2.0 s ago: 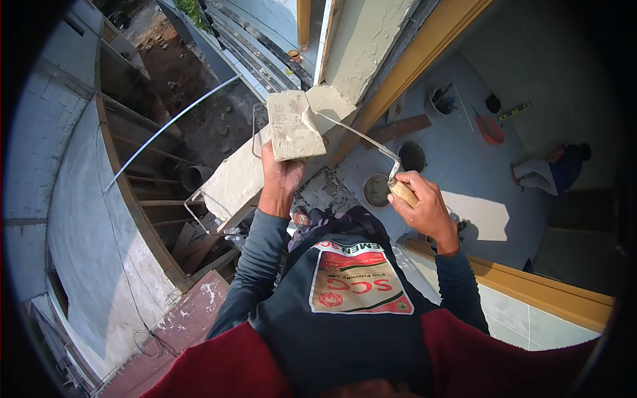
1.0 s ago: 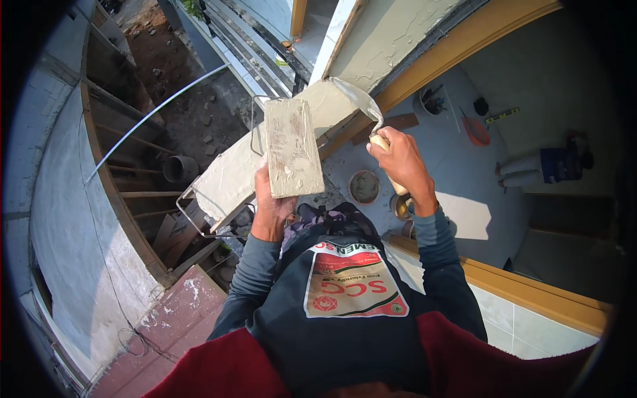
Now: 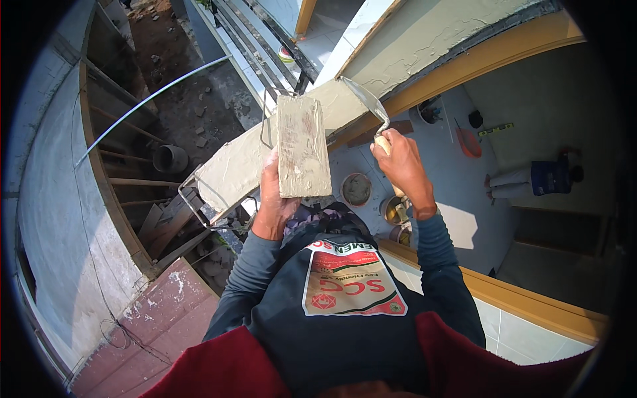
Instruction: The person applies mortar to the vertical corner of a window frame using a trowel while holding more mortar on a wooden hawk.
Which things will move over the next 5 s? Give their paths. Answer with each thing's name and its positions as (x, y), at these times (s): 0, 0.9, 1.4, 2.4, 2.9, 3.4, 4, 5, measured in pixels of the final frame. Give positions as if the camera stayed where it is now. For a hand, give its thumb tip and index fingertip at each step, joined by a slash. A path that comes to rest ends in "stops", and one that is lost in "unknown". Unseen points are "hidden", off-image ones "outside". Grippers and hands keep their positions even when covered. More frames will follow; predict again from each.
metal trowel with wooden handle: (377, 109) (466, 73) (355, 130) (358, 122) (321, 153) (358, 129) (353, 130) (354, 121)
wooden mortar hawk: (303, 147) (298, 147) (259, 159) (260, 155) (246, 155) (244, 159) stops
left hand: (279, 151)/(296, 135) (275, 153)/(293, 137) (242, 168)/(259, 150) (236, 168)/(255, 149) (224, 170)/(239, 150) (222, 173)/(238, 153) (227, 172)/(242, 153) (223, 176)/(240, 156)
right hand: (377, 143)/(384, 139) (443, 128)/(450, 115) (373, 151)/(369, 160) (378, 135)/(370, 145) (352, 164)/(347, 174) (375, 148)/(369, 157) (374, 149)/(366, 160) (368, 135)/(363, 147)

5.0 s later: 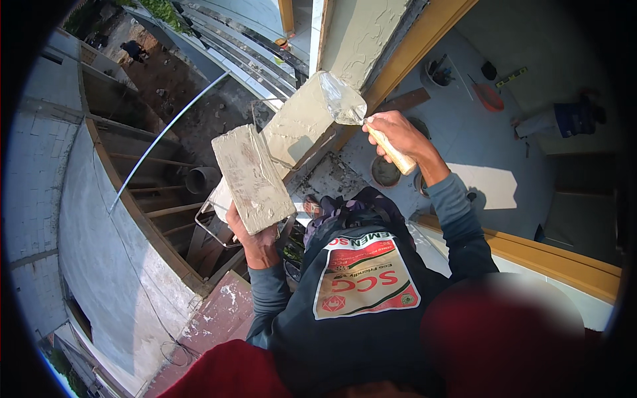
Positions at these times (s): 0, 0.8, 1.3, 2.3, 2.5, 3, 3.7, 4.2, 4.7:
metal trowel with wooden handle: (350, 108) (369, 110) (409, 60) outside outside outside outside outside outside
wooden mortar hawk: (252, 178) (267, 173) (268, 167) (288, 158) (287, 156) (279, 156) (269, 165) (264, 169) (264, 171)
left hand: (235, 196)/(246, 174) (249, 187)/(261, 167) (251, 180)/(263, 162) (271, 168)/(283, 150) (271, 166)/(280, 146) (261, 167)/(272, 148) (248, 178)/(262, 157) (248, 183)/(260, 162) (246, 184)/(259, 164)
right hand: (368, 120)/(368, 132) (375, 153)/(381, 148) (400, 117)/(412, 109) (390, 11)/(393, 6) outside outside outside (339, 11)/(344, 11) (354, 25)/(357, 23)

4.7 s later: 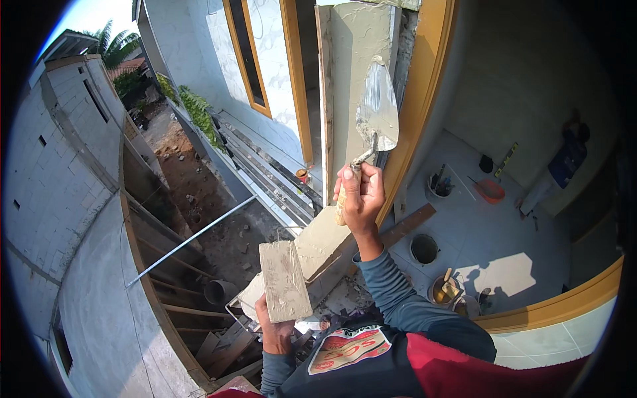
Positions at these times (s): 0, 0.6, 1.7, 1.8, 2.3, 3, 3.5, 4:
metal trowel with wooden handle: (377, 130) (361, 128) (356, 145) (359, 145) (391, 75) (394, 117) (390, 190) (391, 159)
wooden mortar hawk: (285, 281) (284, 280) (283, 273) (282, 273) (298, 270) (295, 279) (299, 277) (314, 267)
left hand: (270, 290)/(282, 275) (267, 289)/(279, 274) (265, 282)/(279, 269) (264, 281)/(278, 268) (281, 280)/(292, 266) (278, 286)/(287, 270) (281, 283)/(291, 267) (299, 279)/(312, 263)
right hand: (346, 171)/(349, 167) (342, 168)/(346, 166) (338, 186)/(343, 183) (341, 182)/(347, 179) (386, 124)/(388, 126) (410, 153)/(414, 156) (403, 225)/(412, 215) (434, 201)/(422, 198)

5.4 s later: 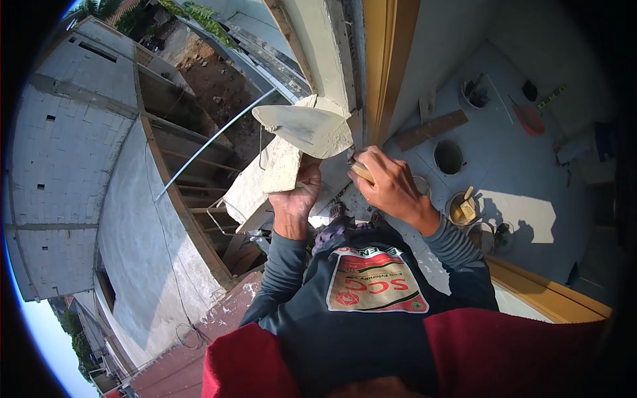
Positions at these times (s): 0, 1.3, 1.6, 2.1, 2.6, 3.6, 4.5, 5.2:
metal trowel with wooden handle: (323, 134) (357, 112) (338, 127) (318, 108) (321, 106) (307, 66) (384, 146) (584, 278)
wooden mortar hawk: (286, 159) (245, 187) (240, 200) (242, 199) (242, 195) (246, 191) (305, 132) (352, 147)
left hand: (273, 154)/(287, 139) (227, 202)/(243, 176) (226, 211)/(241, 186) (231, 213)/(241, 185) (234, 207)/(244, 180) (232, 211)/(242, 181) (310, 124)/(323, 118) (332, 150)/(354, 138)
right hand: (357, 174)/(363, 161) (385, 152)/(373, 154) (347, 161)/(334, 162) (325, 142)/(312, 145) (328, 142)/(316, 145) (315, 110)/(305, 115) (394, 184)/(402, 179) (547, 285)/(560, 284)

